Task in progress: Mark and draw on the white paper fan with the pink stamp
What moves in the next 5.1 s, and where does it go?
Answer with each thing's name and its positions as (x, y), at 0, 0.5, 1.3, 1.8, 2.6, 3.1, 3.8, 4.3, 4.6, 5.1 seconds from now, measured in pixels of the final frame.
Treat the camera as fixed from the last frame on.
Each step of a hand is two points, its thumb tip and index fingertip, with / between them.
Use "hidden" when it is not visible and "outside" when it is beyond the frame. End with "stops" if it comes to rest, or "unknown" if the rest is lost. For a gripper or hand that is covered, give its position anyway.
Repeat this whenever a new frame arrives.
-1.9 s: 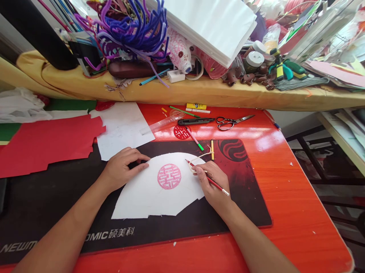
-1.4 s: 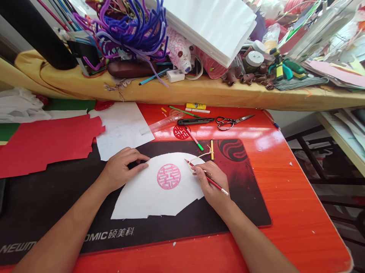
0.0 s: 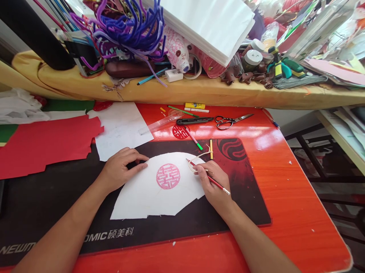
right hand: (199, 167)/(193, 170) (200, 166)/(194, 170) (202, 166)/(195, 171) (202, 166)/(196, 170) (203, 166)/(198, 170) stops

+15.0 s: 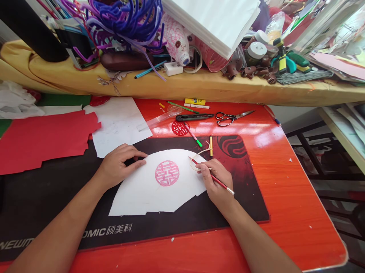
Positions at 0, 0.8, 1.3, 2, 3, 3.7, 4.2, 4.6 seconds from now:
white rectangular paper sheet: (119, 125) (119, 125) (119, 125) (117, 125) (125, 131) stops
left hand: (146, 160)/(146, 157) (146, 159)/(146, 158) (146, 159)/(147, 157) (139, 149)/(139, 135) (139, 154)/(139, 152) (145, 158)/(144, 158) stops

